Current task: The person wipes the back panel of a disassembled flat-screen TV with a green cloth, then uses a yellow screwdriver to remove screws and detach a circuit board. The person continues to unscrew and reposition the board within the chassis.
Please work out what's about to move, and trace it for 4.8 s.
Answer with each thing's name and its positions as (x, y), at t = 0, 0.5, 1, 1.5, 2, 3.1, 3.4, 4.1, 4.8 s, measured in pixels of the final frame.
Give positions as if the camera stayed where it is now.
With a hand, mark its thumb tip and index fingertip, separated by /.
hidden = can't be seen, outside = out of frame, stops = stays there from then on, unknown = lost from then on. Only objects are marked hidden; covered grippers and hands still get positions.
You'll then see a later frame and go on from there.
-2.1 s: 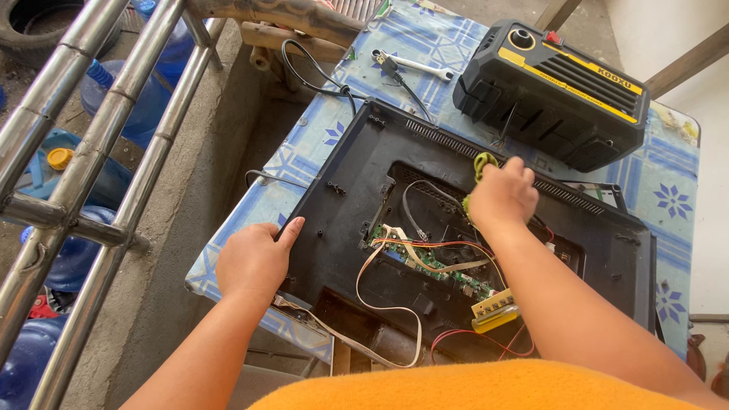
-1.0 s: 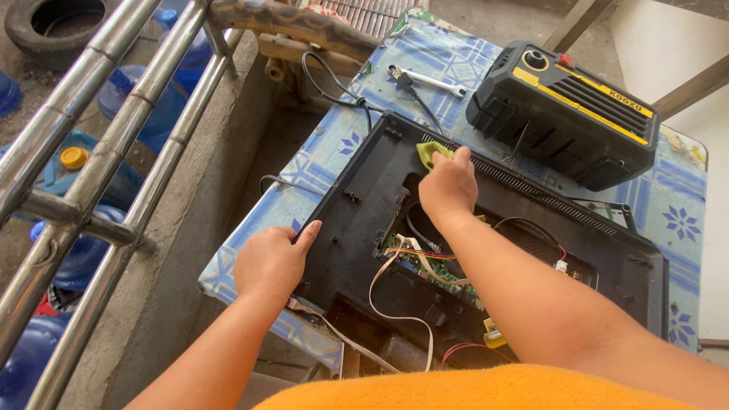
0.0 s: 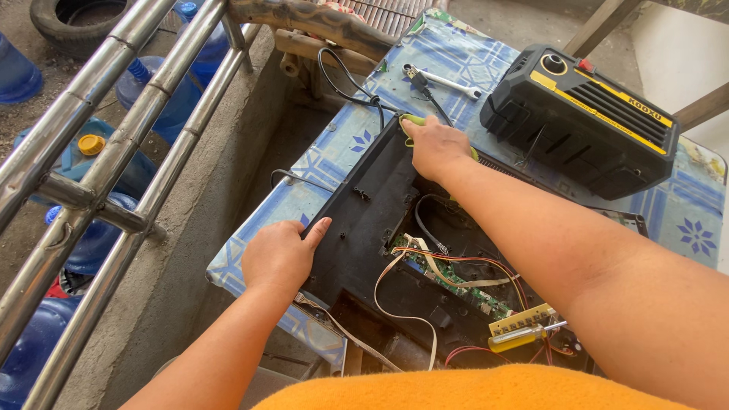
green cloth: (412, 123) (416, 135) (444, 147) (602, 258) (544, 206) (686, 284) (437, 186) (394, 187) (370, 234)
left hand: (329, 220)/(301, 258) (325, 222)/(305, 250) (328, 221)/(306, 253) (324, 226)/(304, 250) (324, 225)/(303, 253) (321, 220)/(306, 253) (315, 216)/(307, 247) (321, 212)/(312, 246) (322, 209)/(313, 247)
right hand: (422, 146)/(403, 124) (432, 147)/(418, 137) (439, 176)/(431, 151) (613, 240)/(607, 234) (550, 236)/(527, 196) (706, 267)/outside (462, 157)/(460, 155) (389, 169)/(405, 134) (391, 205)/(364, 188)

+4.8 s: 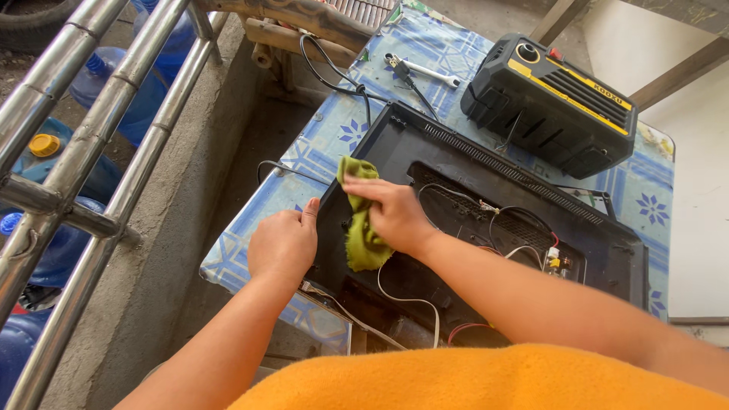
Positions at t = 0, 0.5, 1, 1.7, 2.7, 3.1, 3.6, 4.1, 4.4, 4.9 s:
green cloth: (361, 222) (368, 193) (386, 174) (362, 163) (354, 180) (373, 236) (380, 238) (381, 200) (385, 236) (367, 218)
left hand: (314, 199)/(306, 238) (309, 194)/(307, 233) (315, 199)/(308, 234) (308, 192)/(307, 239) (301, 190)/(305, 233) (286, 187)/(303, 235) (280, 185)/(302, 230) (306, 207)/(303, 238) (308, 205)/(298, 242) (285, 201)/(290, 223)
right hand: (380, 194)/(353, 177) (389, 178)/(367, 163) (400, 161)/(382, 129) (388, 173)/(361, 152) (357, 183)/(346, 152) (338, 262)/(298, 236) (333, 260)/(317, 225) (387, 223)/(371, 198) (377, 253)/(357, 234) (374, 233)/(367, 221)

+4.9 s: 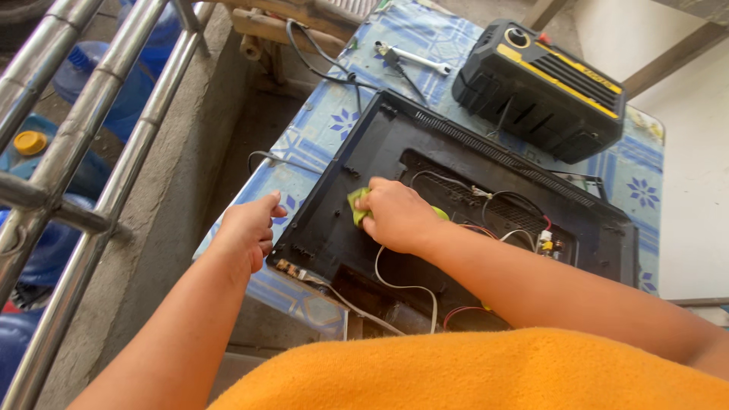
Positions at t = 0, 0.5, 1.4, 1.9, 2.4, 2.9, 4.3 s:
green cloth: (360, 205) (341, 227) (371, 212) (370, 217) (368, 229) (329, 239) (394, 288)
left hand: (276, 190)/(281, 213) (256, 186)/(284, 216) (247, 184)/(277, 213) (242, 180)/(276, 212) (273, 175)/(289, 212) (301, 190)/(289, 221) (300, 191)/(288, 225)
right hand: (368, 220)/(360, 209) (317, 235)/(293, 216) (307, 231)/(286, 234) (300, 230)/(286, 231) (333, 251)/(327, 244) (344, 250)/(317, 251) (404, 301)/(370, 296)

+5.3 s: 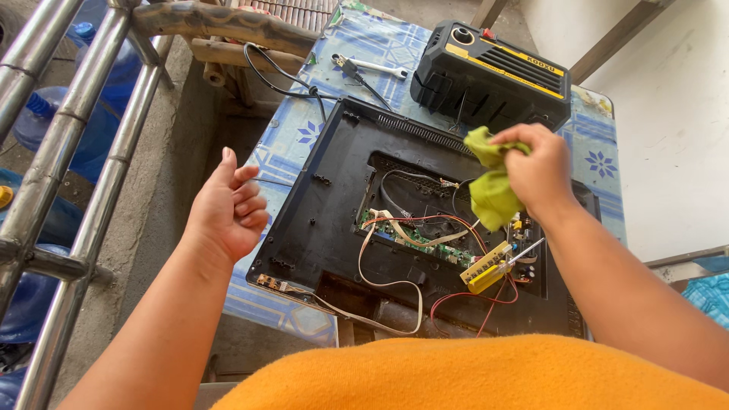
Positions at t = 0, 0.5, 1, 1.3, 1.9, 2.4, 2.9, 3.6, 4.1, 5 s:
green cloth: (492, 182) (449, 148) stops
yellow screwdriver: (499, 270) (499, 270) (499, 270) (499, 270) (521, 256) (459, 221) (271, 226) (275, 214) (268, 211) (253, 235)
left hand: (224, 150)/(252, 172) (271, 147)/(323, 145) (325, 164)/(340, 199) (344, 186)/(360, 220) (405, 265)/(380, 291) (211, 243)/(199, 252) (230, 240)/(223, 254) (253, 254)/(241, 265) (236, 233)/(227, 244) (251, 240)/(249, 236)
right hand: (514, 153)/(494, 142) (439, 182)/(428, 167) (559, 198)/(550, 190) (578, 221)/(569, 210) (478, 249)/(465, 237) (412, 185)/(408, 158) (290, 200)/(278, 174) (301, 198)/(289, 169) (295, 194)/(285, 164) (290, 221)/(282, 201)

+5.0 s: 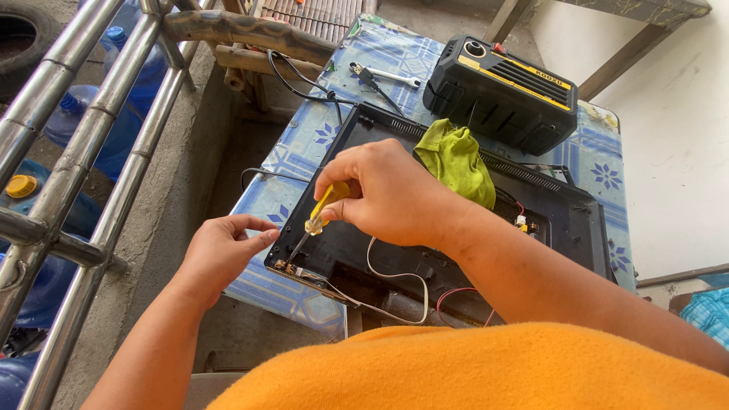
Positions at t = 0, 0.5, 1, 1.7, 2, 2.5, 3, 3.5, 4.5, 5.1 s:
yellow screwdriver: (320, 216) (302, 214) (298, 205) (298, 205) (298, 209) (305, 204) (346, 161) (350, 172) (313, 201) (298, 217)
left hand: (278, 237)/(275, 234) (292, 242)/(308, 236) (295, 245)/(293, 244) (295, 253)/(290, 250) (294, 251)/(295, 246) (294, 247)/(298, 238) (282, 263)/(285, 255) (280, 261)/(285, 258) (288, 254)/(290, 245) (286, 257)/(290, 249)
right hand: (327, 216)/(320, 198) (323, 198)/(313, 210) (298, 176)/(296, 173) (296, 171)/(305, 165) (309, 181)/(295, 182) (322, 189)/(311, 179) (361, 142)/(351, 134) (368, 150)/(364, 140) (323, 178)/(321, 166) (326, 205)/(308, 211)

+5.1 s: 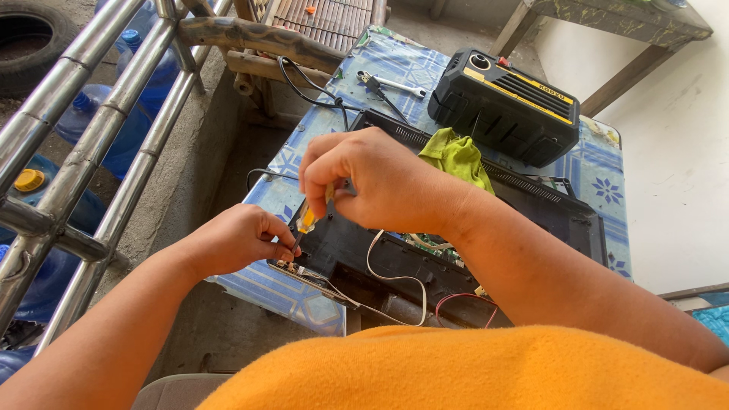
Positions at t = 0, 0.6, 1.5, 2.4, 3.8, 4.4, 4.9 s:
yellow screwdriver: (310, 216) (313, 210) (309, 207) (363, 176) (456, 201) (537, 222) (541, 237)
small circuit board with ribbon cable: (290, 266) (290, 266) (290, 266) (298, 264) (316, 246) stops
left hand: (291, 259)/(295, 251) (296, 265)/(286, 254) (279, 265)/(286, 258) (287, 259)/(288, 256) (257, 153)/(283, 141) (266, 156)/(260, 138) (263, 206)/(253, 215)
right hand: (335, 207)/(317, 212) (318, 201)/(309, 186) (316, 200)/(293, 186) (356, 161)/(353, 126) (462, 157)/(460, 144) (557, 186)/(556, 175) (554, 207)/(555, 196)

